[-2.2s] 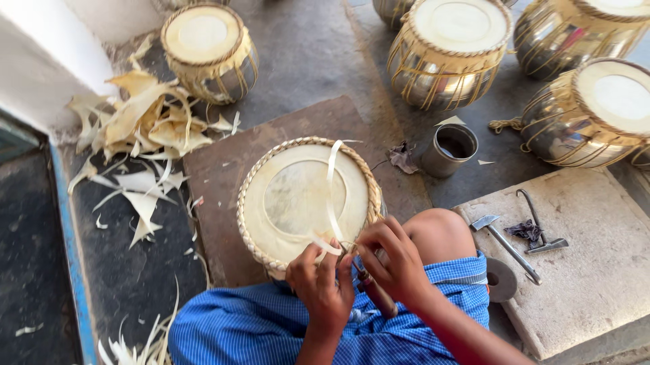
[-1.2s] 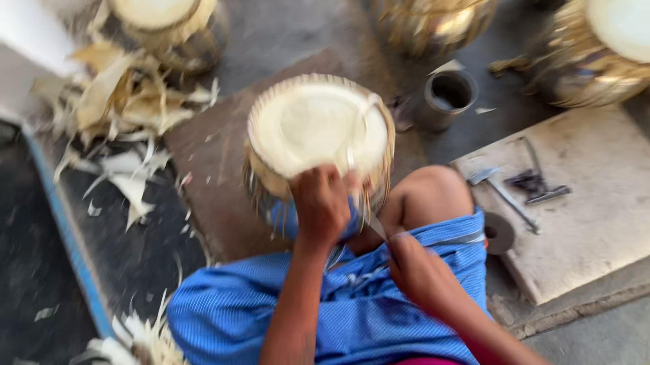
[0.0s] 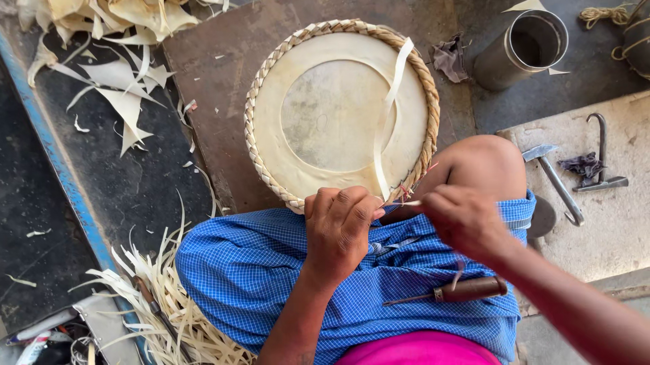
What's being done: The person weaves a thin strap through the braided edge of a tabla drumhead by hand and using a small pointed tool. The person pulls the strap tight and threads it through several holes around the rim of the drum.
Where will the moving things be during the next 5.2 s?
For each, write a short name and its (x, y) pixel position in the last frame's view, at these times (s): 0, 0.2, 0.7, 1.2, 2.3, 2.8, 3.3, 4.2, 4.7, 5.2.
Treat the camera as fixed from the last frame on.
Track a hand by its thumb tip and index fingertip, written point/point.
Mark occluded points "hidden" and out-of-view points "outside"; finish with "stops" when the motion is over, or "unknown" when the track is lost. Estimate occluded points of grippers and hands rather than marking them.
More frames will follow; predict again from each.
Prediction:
metal tabla drum with braided rim: (341, 119) (345, 122) (336, 125) (326, 105) (309, 99) (311, 102) (314, 101) (351, 155) (354, 172) (343, 162)
awl with wooden handle: (462, 291) (462, 291) (470, 336) (437, 185) (404, 150) (411, 158) (399, 170) (400, 217) (397, 240) (397, 240)
thin pale rawhide strap: (380, 162) (381, 162) (351, 114) (323, 79) (318, 62) (334, 59) (343, 56) (388, 156) (437, 180) (415, 257)
left hand: (382, 207)/(379, 203) (383, 207)/(378, 196) (350, 155)/(349, 135) (327, 108)/(320, 88) (352, 107)/(311, 92) (363, 110)/(324, 91) (369, 109)/(331, 94) (387, 210)/(380, 209) (374, 229)/(374, 219) (344, 201)/(343, 192)
right hand: (427, 215)/(424, 211) (397, 229)/(408, 224) (468, 334)/(453, 303) (431, 199)/(434, 153) (411, 173)/(407, 127) (416, 163)/(404, 131) (406, 166)/(385, 139) (385, 245)/(397, 221) (447, 203)/(404, 250) (489, 295)/(451, 300)

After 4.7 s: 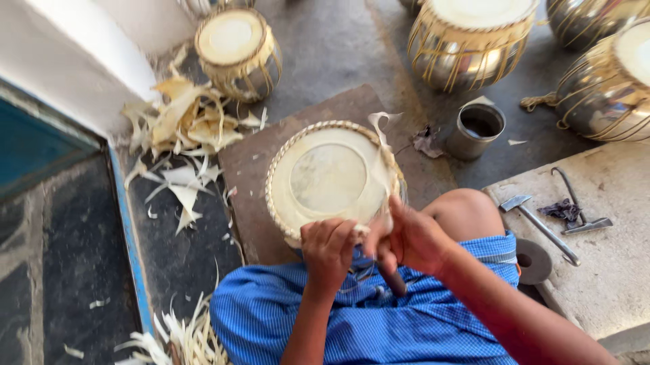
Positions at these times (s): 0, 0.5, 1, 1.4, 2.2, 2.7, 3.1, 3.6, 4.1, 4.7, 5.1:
metal tabla drum with braided rim: (333, 188) (326, 182) (329, 184) (329, 184) (329, 184) (329, 184) (321, 173) (321, 171) (318, 169) (324, 161) (319, 165)
awl with wooden handle: (391, 276) (391, 276) (391, 276) (391, 276) (391, 276) (391, 276) (391, 276) (391, 276) (391, 276) (368, 176) (486, 282)
thin pale rawhide strap: (384, 182) (385, 248) (364, 235) (361, 238) (343, 242) (340, 241) (359, 213) (377, 206) (371, 210) (358, 111) (405, 239)
left hand: (354, 231)/(352, 222) (330, 212)/(329, 204) (358, 237)/(356, 239) (368, 241)/(365, 249) (371, 244)/(371, 237) (370, 248)/(369, 242) (350, 225)/(346, 219) (353, 223)/(348, 216) (356, 219)/(351, 215) (345, 152)/(341, 148) (345, 181)/(338, 180)
right hand: (395, 199)/(372, 235) (442, 267)/(421, 285) (391, 261)/(383, 258) (389, 246)/(378, 248) (378, 251)/(378, 260) (378, 249)/(385, 254) (388, 236)/(384, 238) (375, 228)/(370, 218) (369, 234)/(380, 223) (362, 224)/(365, 222) (488, 266)/(487, 261)

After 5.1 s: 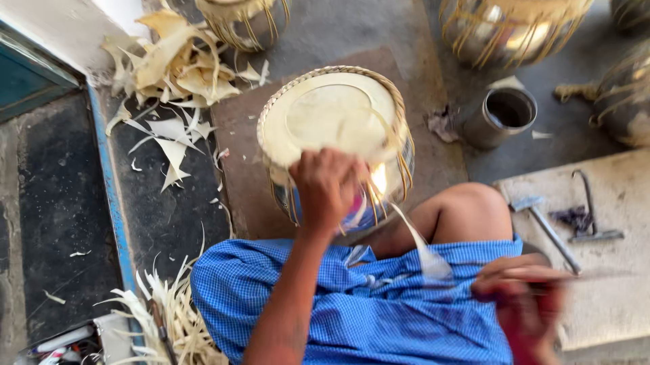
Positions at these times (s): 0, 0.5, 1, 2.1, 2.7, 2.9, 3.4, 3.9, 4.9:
metal tabla drum with braided rim: (335, 144) (341, 158) (343, 160) (345, 163) (343, 159) (343, 157) (345, 160) stops
awl with wooden handle: (487, 290) (420, 320) (420, 320) (420, 320) (420, 320) (420, 320) (420, 320) (420, 320) (491, 270)
thin pale rawhide strap: (416, 238) (383, 214) (382, 229) (386, 241) (376, 243) (387, 272) (382, 279) (380, 273) (377, 273)
left hand: (362, 166)/(354, 164) (372, 220)/(371, 210) (365, 218)/(361, 196) (371, 227)/(370, 210) (369, 229)/(382, 218) (369, 230)/(382, 217) (372, 231)/(379, 224) (373, 230)/(370, 212) (359, 236)/(352, 221)
right hand: (501, 281)/(501, 276) (392, 245)/(395, 239) (408, 234)/(406, 223) (396, 225)/(399, 221) (392, 275)/(393, 270) (394, 283)/(393, 265) (393, 251)/(398, 247) (393, 245)/(393, 241) (505, 284)/(491, 266)

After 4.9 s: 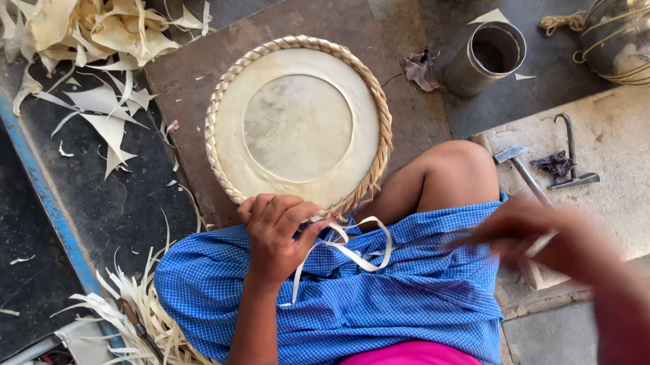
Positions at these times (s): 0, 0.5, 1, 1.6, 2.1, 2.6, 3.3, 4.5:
awl with wooden handle: (477, 237) (512, 41) (448, 76) (297, 159) stops
thin pale rawhide strap: (350, 253) (350, 253) (350, 253) (350, 253) (350, 253) (350, 251) (336, 261) (315, 240)
left hand: (328, 220)/(317, 207) (329, 206)/(315, 190) (301, 193)/(293, 178) (292, 201)/(289, 179) (277, 203)/(266, 187) (280, 215)/(270, 206) (304, 249)/(303, 256) (338, 248)/(338, 234)
right hand: (492, 252)/(478, 234) (505, 57)/(520, 34) unknown

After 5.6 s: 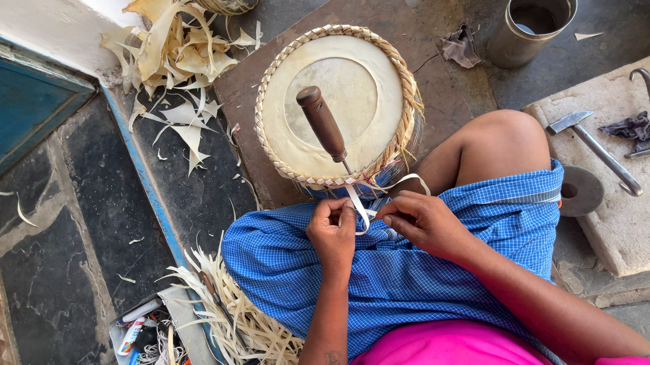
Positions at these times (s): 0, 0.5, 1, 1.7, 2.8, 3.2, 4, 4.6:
metal tabla drum with braided rim: (337, 112) (337, 112) (337, 112) (337, 112) (342, 107) (338, 105) (340, 98) (341, 108)
awl with wooden handle: (324, 127) (324, 127) (324, 127) (324, 127) (324, 127) (324, 127) (324, 127) (381, 275)
thin pale rawhide strap: (364, 215) (370, 213) (381, 214) (373, 214) (368, 208) (355, 205) (362, 207) (358, 197)
left hand: (351, 204)/(350, 203) (362, 198)/(362, 196) (359, 195)/(361, 193) (359, 193)/(361, 192) (346, 178)/(341, 164) (350, 178)/(339, 168) (353, 181)/(344, 177) (355, 175)/(343, 161)
right hand: (385, 223)/(378, 217) (393, 241)/(387, 233) (431, 303)/(430, 297) (433, 322)/(428, 307) (366, 279)/(336, 264) (368, 181)/(365, 167) (355, 160)/(369, 152) (394, 278)/(389, 271)

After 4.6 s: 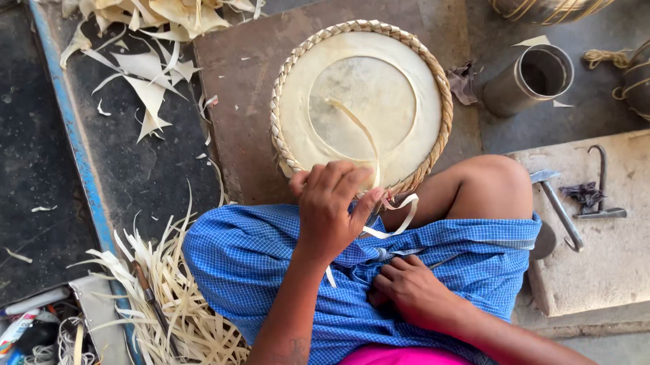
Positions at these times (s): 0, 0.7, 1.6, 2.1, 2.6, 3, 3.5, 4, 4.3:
awl with wooden handle: (380, 296) (429, 129) (387, 137) stops
thin pale rawhide strap: (386, 218) (384, 138) (371, 130) (356, 237) (368, 247) (381, 276) (381, 272) (424, 260) (374, 253)
left hand: (381, 191)/(369, 174) (376, 171)/(369, 169) (353, 167)/(349, 152) (416, 314)/(406, 308) (413, 333)/(403, 326) (412, 341)/(392, 344) (354, 245)/(352, 240) (344, 231)/(362, 232) (402, 266)/(409, 243)
right hand: (383, 297)/(379, 289) (516, 75)/(486, 92) (398, 80)/(388, 79) (394, 239)/(392, 217) (386, 248)/(383, 238) (390, 256)/(382, 239) (387, 293)/(370, 292) (505, 238)/(499, 246) (415, 281)/(411, 268)

